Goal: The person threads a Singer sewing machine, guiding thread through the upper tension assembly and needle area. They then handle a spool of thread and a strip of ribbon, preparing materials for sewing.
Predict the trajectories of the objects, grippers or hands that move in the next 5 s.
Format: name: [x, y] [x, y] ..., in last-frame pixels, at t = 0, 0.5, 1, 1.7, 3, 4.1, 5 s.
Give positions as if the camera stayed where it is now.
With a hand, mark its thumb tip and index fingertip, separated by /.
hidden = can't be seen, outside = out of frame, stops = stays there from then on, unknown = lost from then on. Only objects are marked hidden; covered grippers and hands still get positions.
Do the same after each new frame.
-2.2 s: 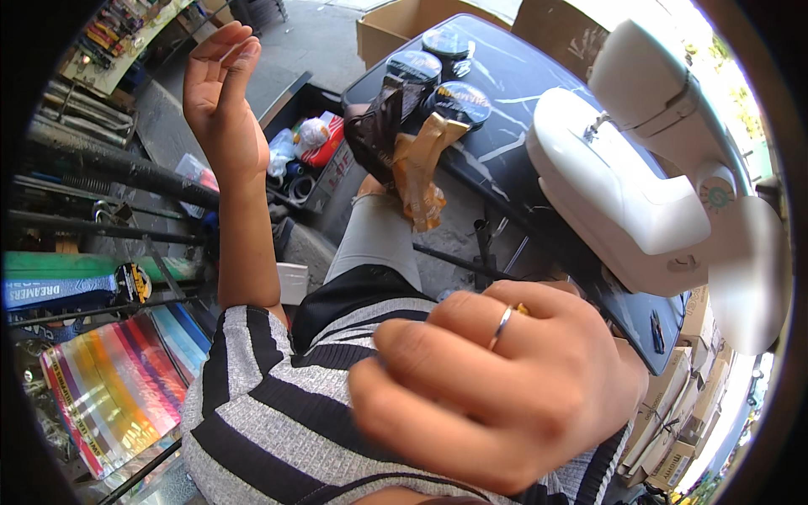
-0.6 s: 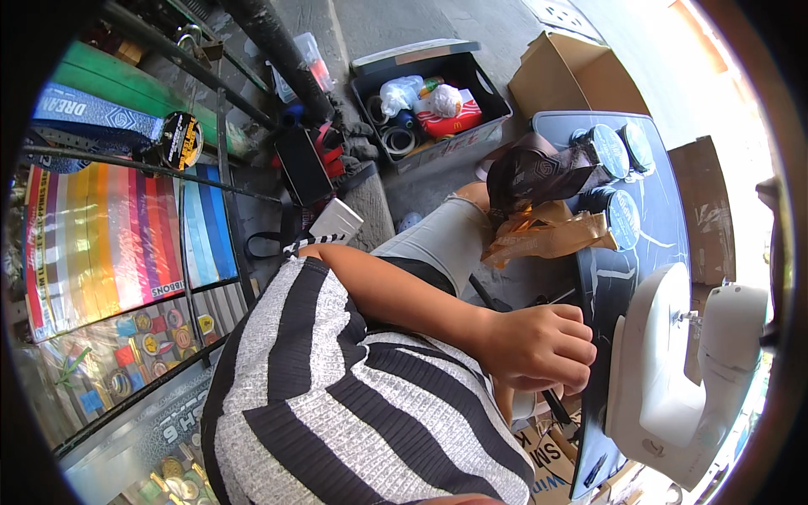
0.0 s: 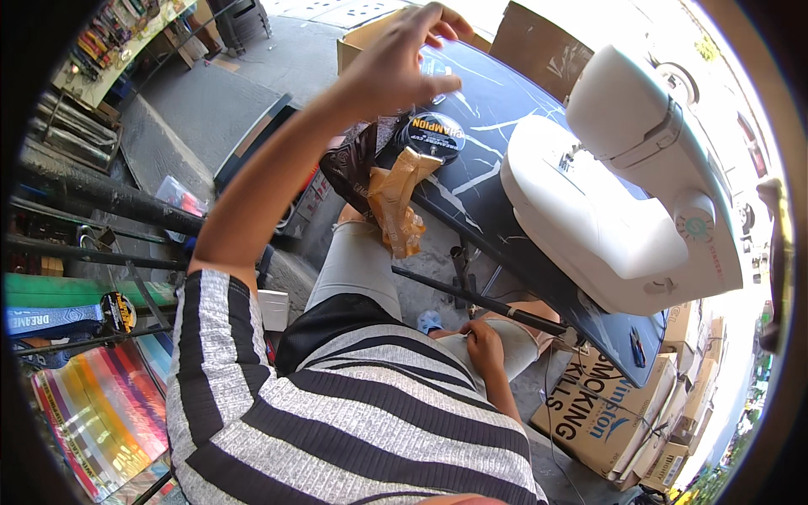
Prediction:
grey Dreamers' Cup ribbon: outside outside outside outside [168, 434] [491, 334] [410, 315]
grey Dreamers' Cup ribbon: hidden hidden hidden hidden [283, 459] [514, 376] [409, 318]
left hand: [458, 83]/[463, 34] [410, 98]/[433, 70] [449, 73]/[452, 31] [270, 18]/[255, 15] outside [397, 276]/[382, 281] [308, 254]/[299, 259]
right hand: [472, 336]/[467, 332] [472, 332]/[467, 328] [473, 320]/[469, 318] outside [465, 332]/[458, 284] [626, 418]/[639, 412] [515, 397]/[525, 385]

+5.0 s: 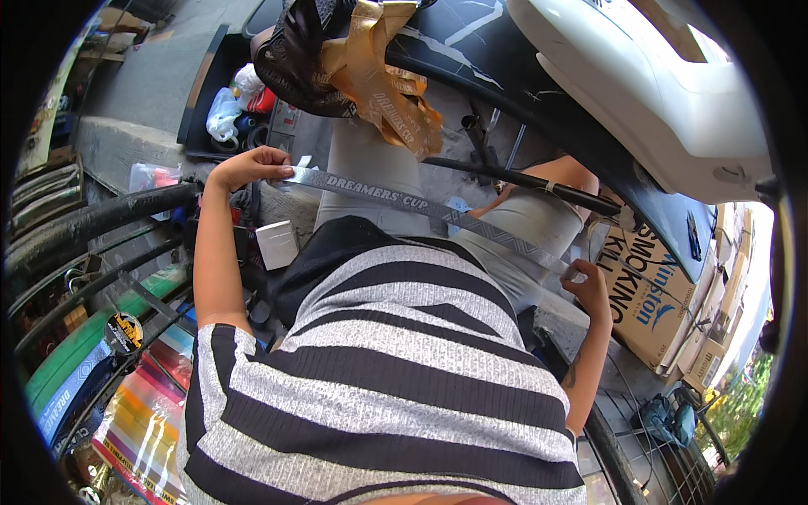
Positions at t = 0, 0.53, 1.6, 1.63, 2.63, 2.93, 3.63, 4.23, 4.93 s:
grey Dreamers' Cup ribbon: [429, 208] [435, 217] [444, 216] [444, 216] [444, 216] [444, 216] [426, 215] [585, 287] [563, 158]
grey Dreamers' Cup ribbon: [429, 212] [436, 221] hidden hidden hidden hidden hidden [471, 262] [471, 262]
round 1st runner-up medal: outside outside outside outside outside [476, 64] [491, 71] stops
left hand: [292, 173]/[285, 183] [304, 185]/[300, 191] outside outside outside [456, 100]/[493, 40] [417, 120]/[432, 103] [591, 292]/[565, 272] unknown
right hand: [563, 285]/[571, 270] [558, 282]/[563, 265] [558, 283]/[565, 258] [555, 282]/[562, 256] [505, 261]/[511, 232] [501, 256]/[503, 229] [477, 230]/[480, 224] [583, 290]/[587, 265] [527, 178]/[533, 141]

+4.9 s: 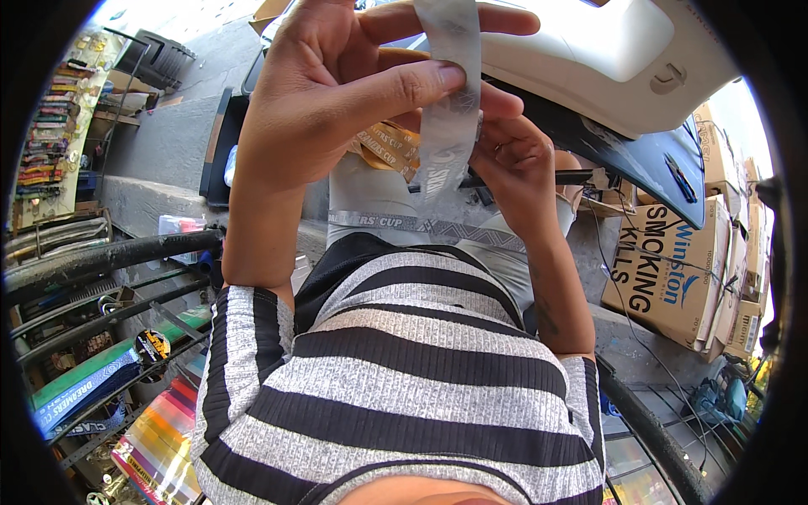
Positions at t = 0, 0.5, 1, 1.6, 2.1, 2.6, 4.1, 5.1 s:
grey Dreamers' Cup ribbon: [451, 107] [415, 107] [393, 161] [388, 159] [389, 163] [392, 165] [391, 173] [400, 173]
left hand: [454, 70]/outside [334, 59]/[332, 30] [375, 144]/[392, 106] [405, 169]/[339, 85] [405, 174]/[323, 86] [402, 166]/[341, 87] [394, 170]/[332, 91] [398, 165]/[349, 99]
right hand: [453, 144]/[449, 114] [431, 169]/[416, 129] [433, 191]/[418, 169] [467, 224]/[460, 184] [463, 222]/[467, 198] [464, 220]/[467, 201] [484, 212]/[485, 201] [491, 213]/[494, 206]

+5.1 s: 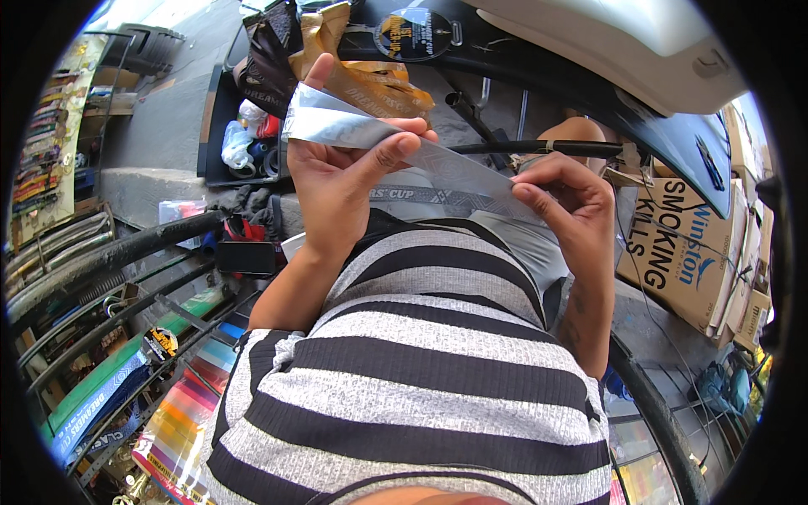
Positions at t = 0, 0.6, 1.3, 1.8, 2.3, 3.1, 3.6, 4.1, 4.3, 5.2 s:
grey Dreamers' Cup ribbon: [410, 146] [584, 182] [508, 83] [427, 74] [374, 79] [526, 65] [531, 83] [532, 91] [526, 96] [484, 72]
round 1st runner-up medal: [414, 34] [414, 34] [414, 34] [414, 34] [431, 35] [607, 68] [583, 65] [577, 71] [567, 73] [537, 70]
left hand: [408, 138]/[344, 62] [554, 185]/[583, 165] [489, 79]/[497, 82] [408, 70]/[427, 87] [362, 61]/[369, 79] [533, 55]/[522, 75] [533, 75]/[525, 82] [528, 78]/[523, 84] [525, 81]/[520, 89] [486, 67]/[481, 85]
right hand: [517, 192]/[520, 184] [599, 169]/[590, 167] [514, 87]/[531, 89] [460, 65]/[467, 36] [482, 80]/[479, 38] [616, 51]/[582, 18] [595, 45]/[550, 14] [587, 52]/[541, 22] [576, 56]/[533, 25] [535, 57]/[533, 26]

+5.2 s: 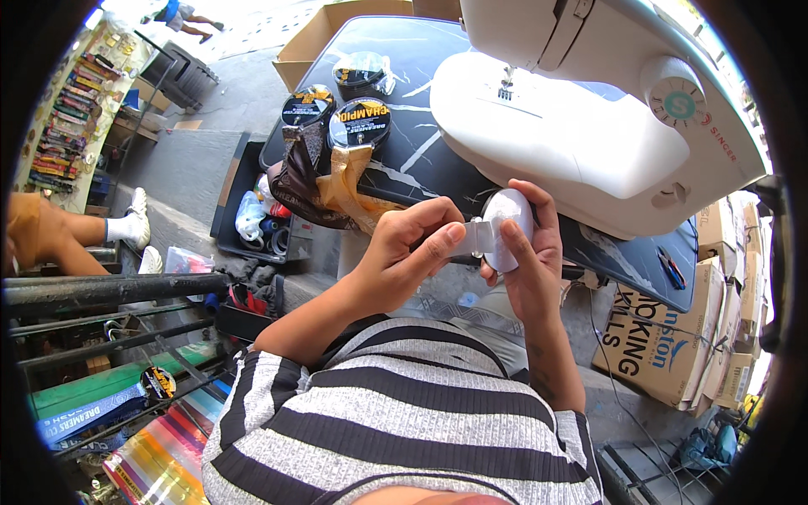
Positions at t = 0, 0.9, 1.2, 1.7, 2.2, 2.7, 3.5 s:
grey Dreamers' Cup ribbon: [465, 237] [467, 245] [482, 259] [487, 252] [485, 265] [470, 318] [479, 296]
round 1st runner-up medal: [508, 230] [549, 251] [538, 246] [540, 249] [545, 263] [529, 320] [552, 311]
left hand: [466, 237]/[462, 245] [484, 252]/[478, 253] [486, 254]/[482, 258] [486, 267]/[478, 257] [483, 268]/[473, 267] [477, 313]/[473, 310] [488, 303]/[482, 272]
right hand: [507, 222]/[514, 183] [498, 256]/[581, 210] [504, 261]/[551, 200] [494, 264]/[553, 209] [497, 277]/[565, 221] [498, 325]/[497, 297] [506, 319]/[507, 300]

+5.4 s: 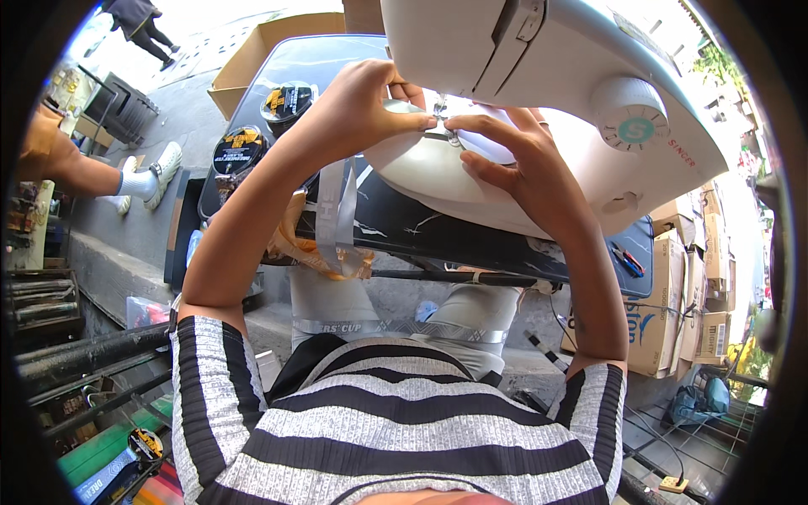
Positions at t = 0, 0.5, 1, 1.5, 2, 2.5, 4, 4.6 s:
grey Dreamers' Cup ribbon: [336, 208] [336, 218] [338, 222] [338, 227] stops
left hand: [431, 122]/[411, 108] [430, 141]/[424, 127] [429, 138]/[430, 126] [432, 132]/[431, 123] [436, 126]/[431, 116] [433, 130]/[429, 124] [430, 139]/[428, 133] [430, 139]/[424, 134]
right hand: [468, 160]/[457, 132] [464, 160]/[457, 131] [469, 162]/[459, 126] [493, 119]/[497, 105] [526, 66]/[528, 53] [482, 91]/[485, 79] [465, 126]/[482, 111] [483, 114]/[495, 104]

